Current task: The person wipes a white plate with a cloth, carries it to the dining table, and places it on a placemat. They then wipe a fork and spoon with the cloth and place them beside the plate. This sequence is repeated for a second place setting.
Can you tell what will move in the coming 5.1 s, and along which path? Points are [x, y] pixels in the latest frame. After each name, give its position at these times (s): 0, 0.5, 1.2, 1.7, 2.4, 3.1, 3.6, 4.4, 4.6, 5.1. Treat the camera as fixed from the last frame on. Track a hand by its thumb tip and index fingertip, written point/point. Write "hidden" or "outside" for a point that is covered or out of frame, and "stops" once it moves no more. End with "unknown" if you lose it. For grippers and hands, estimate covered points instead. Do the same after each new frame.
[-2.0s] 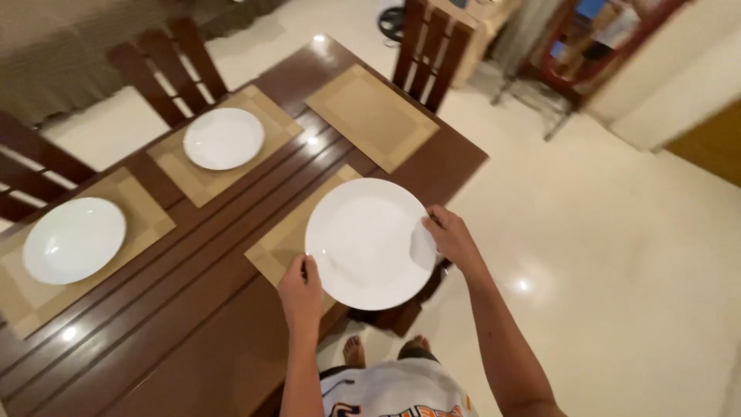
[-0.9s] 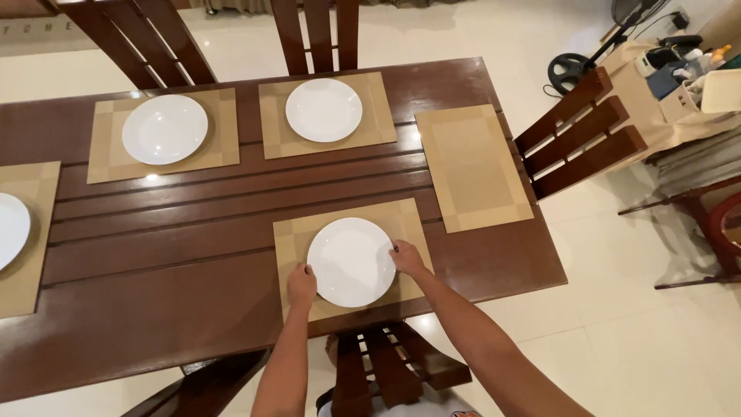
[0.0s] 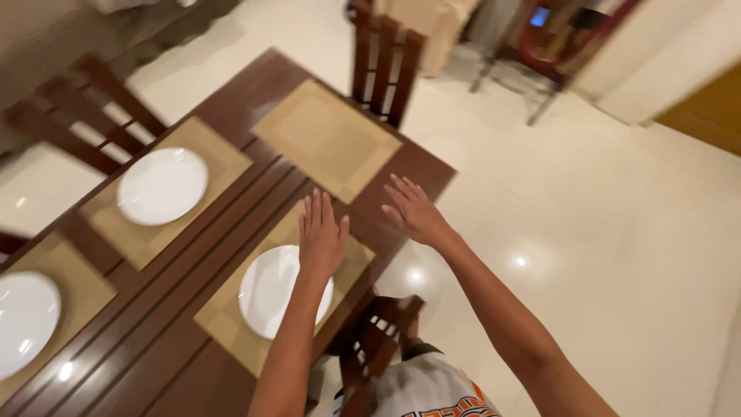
left hand: [346, 220]/[325, 196] [458, 200]/[437, 172] [505, 106]/[489, 81] [492, 38]/[475, 18] outside outside outside outside outside outside
right hand: [383, 207]/[386, 188] [480, 206]/[480, 180] [527, 110]/[527, 91] [513, 33]/[510, 19] outside outside outside outside outside outside

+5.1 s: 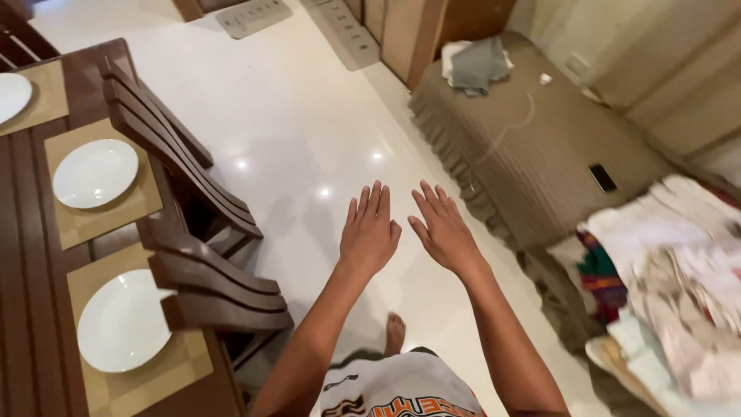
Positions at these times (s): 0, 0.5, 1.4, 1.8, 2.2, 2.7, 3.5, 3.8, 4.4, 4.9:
left hand: [391, 223]/[385, 192] [350, 86]/[343, 66] outside outside outside outside outside outside outside outside
right hand: [408, 219]/[413, 196] [357, 80]/[360, 67] outside outside outside outside outside outside outside outside

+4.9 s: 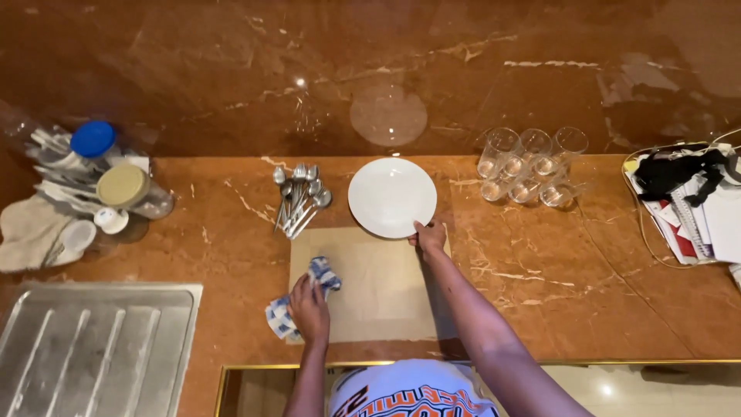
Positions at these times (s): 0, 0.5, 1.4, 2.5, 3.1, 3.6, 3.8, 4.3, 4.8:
white dinner plate: [393, 197] [399, 201] [374, 289] [356, 298] [376, 306] [384, 297] [391, 273] [398, 272] [401, 268]
blue and white checked cloth: [301, 298] [314, 288] [359, 270] [357, 278] [351, 267] [361, 261] [403, 296] [403, 299] [406, 301]
left hand: [317, 284]/[312, 276] [266, 289]/[298, 267] [391, 273]/[386, 253] [373, 284]/[363, 272] [364, 280]/[360, 264] [382, 267]/[378, 252] [431, 309]/[428, 281] [428, 312]/[419, 276] [422, 316]/[417, 286]
right hand: [414, 220]/[418, 224] [435, 224]/[445, 210] [420, 273]/[416, 265] [395, 284]/[387, 287] [422, 281]/[405, 278] [438, 274]/[414, 271] [453, 259]/[427, 263] [464, 261]/[436, 268] [460, 260]/[439, 261]

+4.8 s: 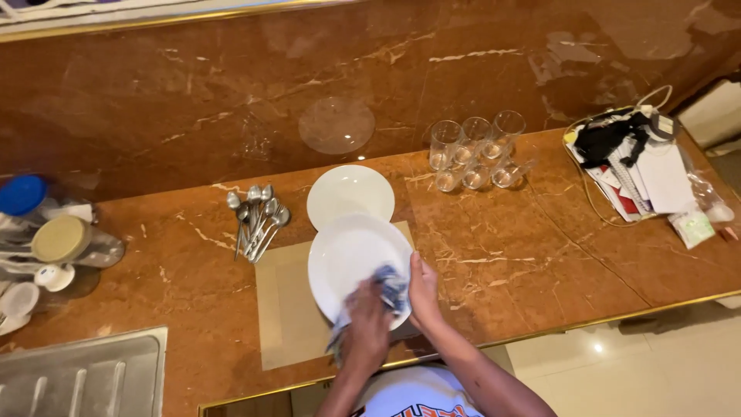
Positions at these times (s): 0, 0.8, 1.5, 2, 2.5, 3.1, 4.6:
white dinner plate: [360, 272] [368, 279] [359, 265] [379, 234] [378, 230] [374, 233] [350, 271]
blue and white checked cloth: [373, 303] [321, 291] [300, 274] [352, 277] [349, 281] [350, 281] [337, 296]
left hand: [389, 315]/[380, 287] [305, 258]/[324, 261] [291, 258]/[302, 247] [372, 282]/[337, 265] [366, 278]/[338, 258] [366, 276]/[338, 258] [383, 280]/[374, 251]
right hand: [415, 254]/[397, 259] [433, 274]/[392, 268] [413, 257]/[384, 254] [435, 237]/[413, 227] [432, 246]/[406, 231] [422, 246]/[393, 243] [398, 264]/[375, 271]

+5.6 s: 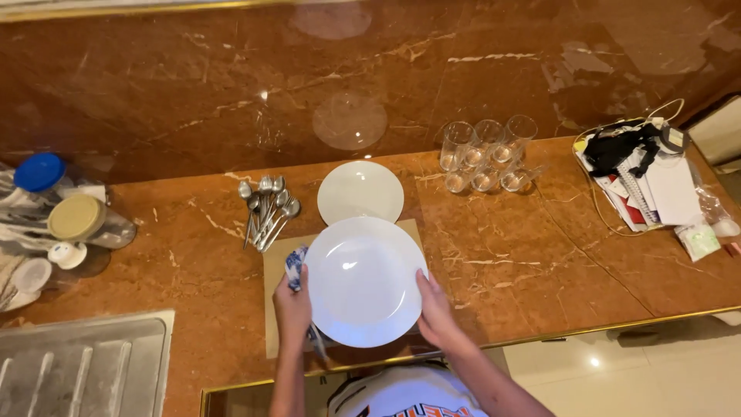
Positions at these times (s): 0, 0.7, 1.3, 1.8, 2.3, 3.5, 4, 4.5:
white dinner plate: [365, 281] [348, 309] [347, 293] [351, 286] [347, 294] [348, 286] [363, 291] [531, 340]
blue and white checked cloth: [299, 280] [331, 287] [354, 277] [370, 290] [366, 281] [325, 289] [349, 284] [462, 299]
left hand: [305, 268]/[312, 274] [380, 279]/[368, 248] [386, 270]/[363, 243] [397, 286]/[388, 255] [387, 273]/[389, 252] [307, 261]/[303, 237] [329, 248]/[342, 234] [507, 288]/[505, 285]
right hand: [418, 271]/[408, 264] [405, 277]/[380, 273] [404, 273]/[383, 274] [409, 268]/[395, 278] [403, 271]/[386, 284] [389, 297]/[374, 288] [416, 346]/[407, 351] outside/[615, 386]

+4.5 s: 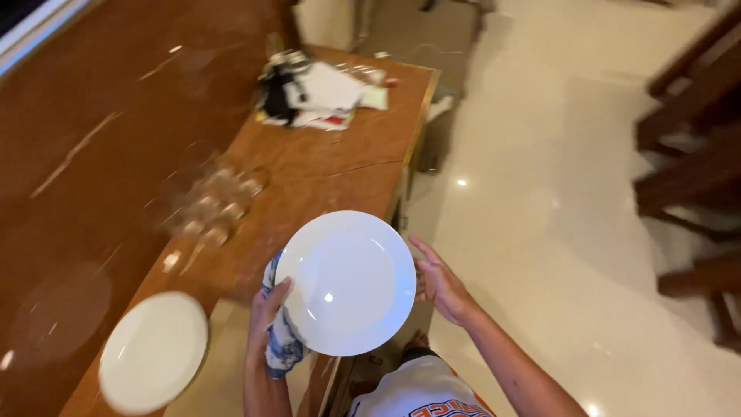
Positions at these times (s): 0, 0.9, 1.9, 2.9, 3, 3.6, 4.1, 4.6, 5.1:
white dinner plate: [345, 283] [620, 237] [679, 84] outside outside outside outside outside outside
blue and white checked cloth: [279, 324] [547, 221] [624, 75] outside outside outside outside outside outside
left hand: [289, 281]/[296, 273] [580, 183]/[573, 190] [654, 44]/[647, 59] outside outside outside outside outside outside
right hand: [421, 263]/[410, 238] [686, 285]/[668, 288] [724, 114]/[712, 120] outside outside outside outside outside outside

